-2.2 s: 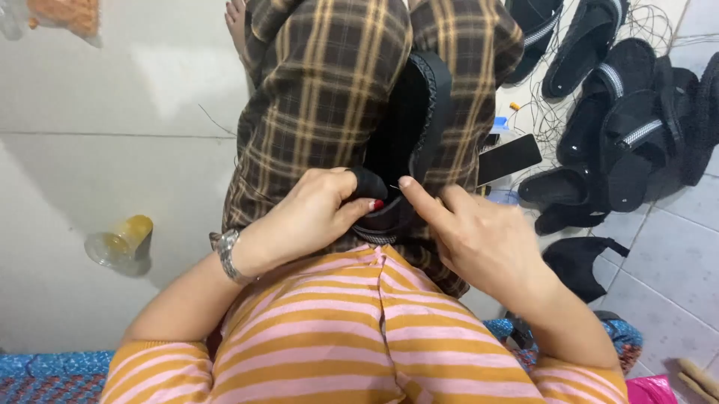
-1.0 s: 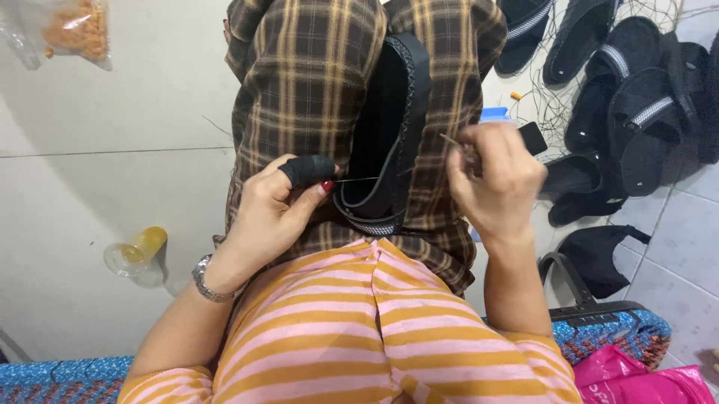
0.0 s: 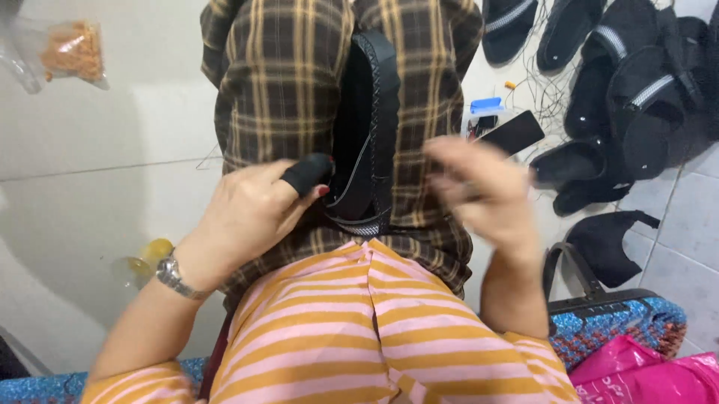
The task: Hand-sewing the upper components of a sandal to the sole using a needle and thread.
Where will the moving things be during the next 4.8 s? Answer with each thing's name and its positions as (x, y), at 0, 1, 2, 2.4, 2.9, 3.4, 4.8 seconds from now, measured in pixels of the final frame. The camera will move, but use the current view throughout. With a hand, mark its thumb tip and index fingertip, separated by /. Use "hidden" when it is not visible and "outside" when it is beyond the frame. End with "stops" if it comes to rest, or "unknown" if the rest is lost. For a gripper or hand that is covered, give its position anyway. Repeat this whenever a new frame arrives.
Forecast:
black sandal with stitched sole: (365, 135) (365, 135) (382, 128) (395, 122) (385, 118) (386, 118) (371, 133)
wooden-handled sewing awl: (463, 189) (448, 190) (439, 187) (436, 175) (437, 176) (432, 176) (405, 183)
black sewing thread: (311, 173) (339, 175) hidden hidden hidden hidden (353, 172)
left hand: (311, 195)/(299, 180) (219, 204)/(228, 181) (380, 214)/(359, 216) (388, 207)/(378, 218) (380, 196)/(375, 207) (381, 200)/(377, 209) (339, 190)/(344, 174)
right hand: (462, 196)/(456, 148) (419, 186)/(417, 180) (449, 209)/(409, 163) (447, 194)/(404, 168) (424, 178)/(394, 167) (433, 182)/(399, 169) (405, 189)/(394, 174)

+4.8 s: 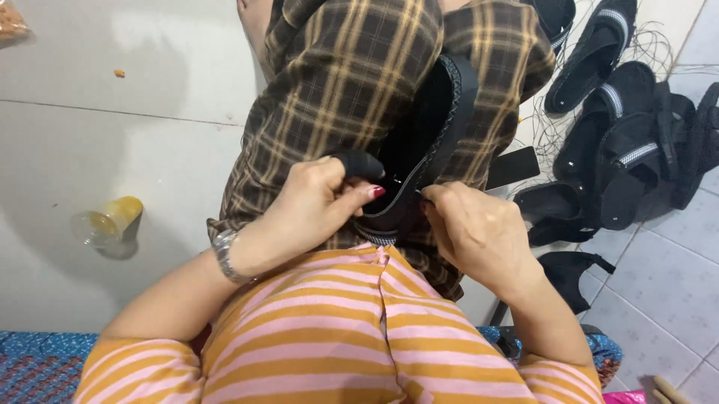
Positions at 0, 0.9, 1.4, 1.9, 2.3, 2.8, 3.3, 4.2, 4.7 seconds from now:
wooden-handled sewing awl: (436, 201) (483, 248) (477, 238) (471, 229) (514, 187) (502, 172) (457, 203) (435, 196) (424, 191)
black sewing thread: (388, 180) (376, 182) (247, 101) (424, 206) (455, 177) (438, 181) hidden hidden hidden
left hand: (369, 195)/(377, 179) (349, 186)/(360, 168) (185, 82)/(165, 69) (319, 231)/(281, 229) (364, 222)/(390, 181) (294, 269)/(254, 280) (378, 223)/(376, 168) (399, 213)/(379, 208) (360, 221)/(379, 212)
right hand: (433, 206)/(429, 190) (471, 248)/(449, 233) (608, 189)/(618, 187) (443, 232)/(442, 226) (484, 181)/(482, 181) (480, 147)/(475, 150) (448, 216)/(423, 183) (438, 226)/(424, 173) (435, 213)/(428, 186)

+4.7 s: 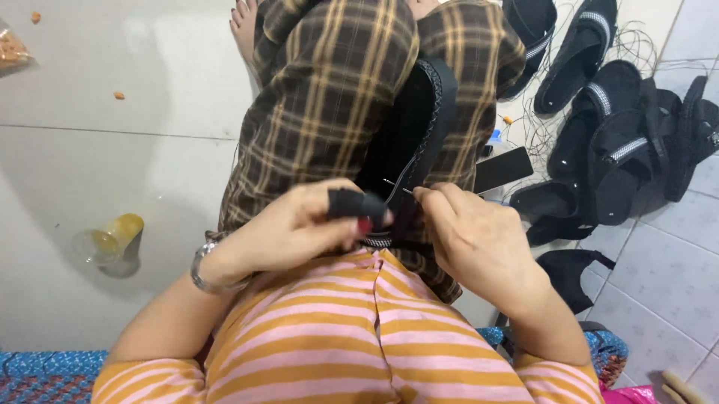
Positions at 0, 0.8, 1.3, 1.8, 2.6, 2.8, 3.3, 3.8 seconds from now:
wooden-handled sewing awl: (418, 195) (437, 226) (428, 214) (438, 210) (454, 203) (459, 206) (461, 199) (457, 199)
black sewing thread: hidden (372, 178) (370, 188) (363, 173) (408, 181) (408, 184) hidden hidden
left hand: (355, 228)/(374, 218) (327, 185)/(338, 161) (336, 190)/(345, 172) (227, 143)/(218, 125) (353, 213)/(304, 218) (305, 223)/(266, 232) (392, 218)/(360, 203) (408, 212)/(383, 214)
right hand: (430, 216)/(422, 190) (417, 216)/(424, 197) (445, 197)/(434, 175) unknown

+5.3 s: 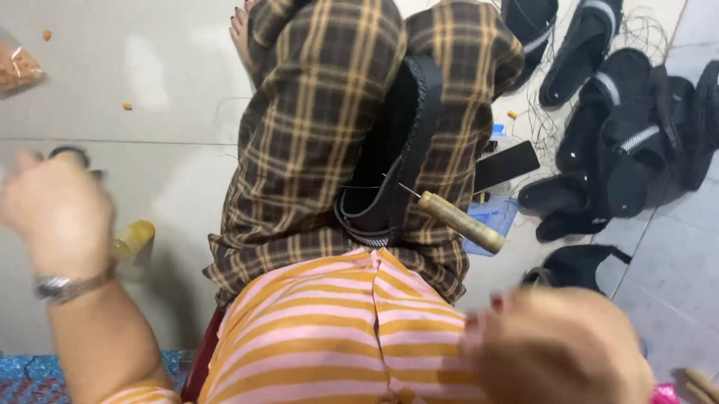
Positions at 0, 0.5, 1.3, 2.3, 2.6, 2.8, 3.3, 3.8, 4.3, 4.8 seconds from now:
wooden-handled sewing awl: (455, 219) (409, 200) (485, 247) (496, 221) (499, 214) (448, 227) (459, 196) (444, 192) (438, 205) (415, 192)
black sewing thread: (354, 187) (359, 190) (412, 211) (250, 147) (408, 187) (372, 189) (406, 182) (366, 175) hidden hidden
left hand: (114, 159)/(86, 150) (328, 217)/(328, 202) (350, 191)/(360, 177) (128, 118)/(118, 94) (333, 198)/(346, 169) (330, 231)/(285, 228) (356, 226)/(314, 237) (333, 180)/(318, 130) (392, 207)/(367, 209) (341, 201)/(322, 191)
right hand: (471, 348)/(465, 335) (414, 229)/(409, 187) (485, 261)/(467, 223) unknown

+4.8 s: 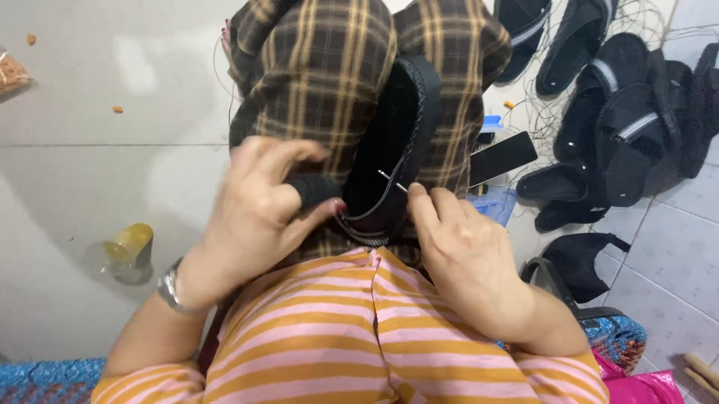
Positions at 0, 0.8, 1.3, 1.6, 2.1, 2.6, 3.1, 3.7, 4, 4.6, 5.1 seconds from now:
black sandal with stitched sole: (393, 148) (393, 148) (393, 148) (393, 148) (393, 148) (393, 148) (402, 147) (407, 134) (408, 129) (409, 137) (396, 143)
wooden-handled sewing awl: (413, 194) (454, 229) (426, 216) (435, 215) (458, 212) (425, 215) (452, 193) (456, 190) (452, 183) (431, 187) (417, 185)
black sewing thread: hidden (363, 175) (365, 182) (309, 153) (407, 196) (378, 188) hidden hidden hidden hidden (381, 177)
left hand: (337, 204)/(317, 194) (311, 168)/(318, 152) (331, 182)/(339, 167) (212, 139)/(200, 130) (320, 257)/(293, 256) (323, 231)/(276, 246) (381, 222)/(365, 163) (396, 207)/(388, 218) (402, 206)/(387, 210) (390, 219)/(370, 213) (353, 201)/(373, 186)
right hand: (427, 228)/(415, 179) (426, 228)/(429, 198) (442, 201)/(429, 180) unknown

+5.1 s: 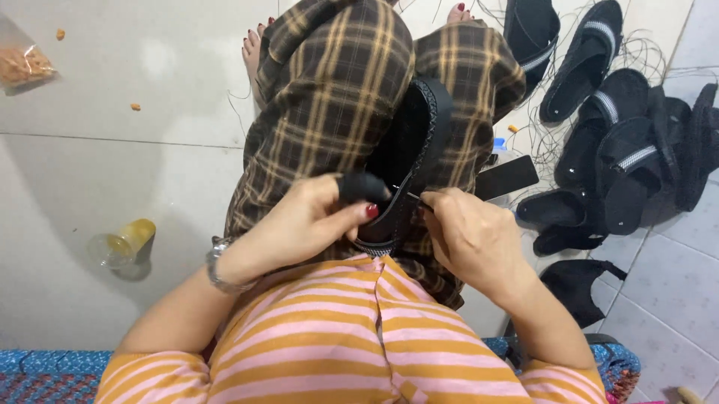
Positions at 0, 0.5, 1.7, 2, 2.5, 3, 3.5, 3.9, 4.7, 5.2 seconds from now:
wooden-handled sewing awl: (425, 202) (495, 268) (469, 219) (477, 208) (462, 202) (455, 199) (443, 210) (423, 196) (469, 238) (453, 229)
black sewing thread: (391, 193) (381, 197) (404, 184) (436, 187) (414, 190) hidden hidden hidden (380, 176) (383, 185)
left hand: (362, 214)/(382, 201) (353, 195)/(359, 159) (351, 197)/(350, 187) (376, 268)/(379, 262) (304, 252)/(287, 263) (383, 235)/(370, 177) (404, 214)/(382, 214) (358, 240)/(362, 237) (335, 167)/(347, 150) (349, 182)/(360, 168)
right hand: (432, 210)/(428, 195) (468, 265)/(471, 220) (450, 207)/(453, 184) (444, 181)/(446, 186) (435, 196)/(434, 189) (449, 217)/(418, 183) (443, 227)/(428, 178) (435, 222)/(426, 191) (442, 228)/(449, 216) (453, 210)/(448, 186)

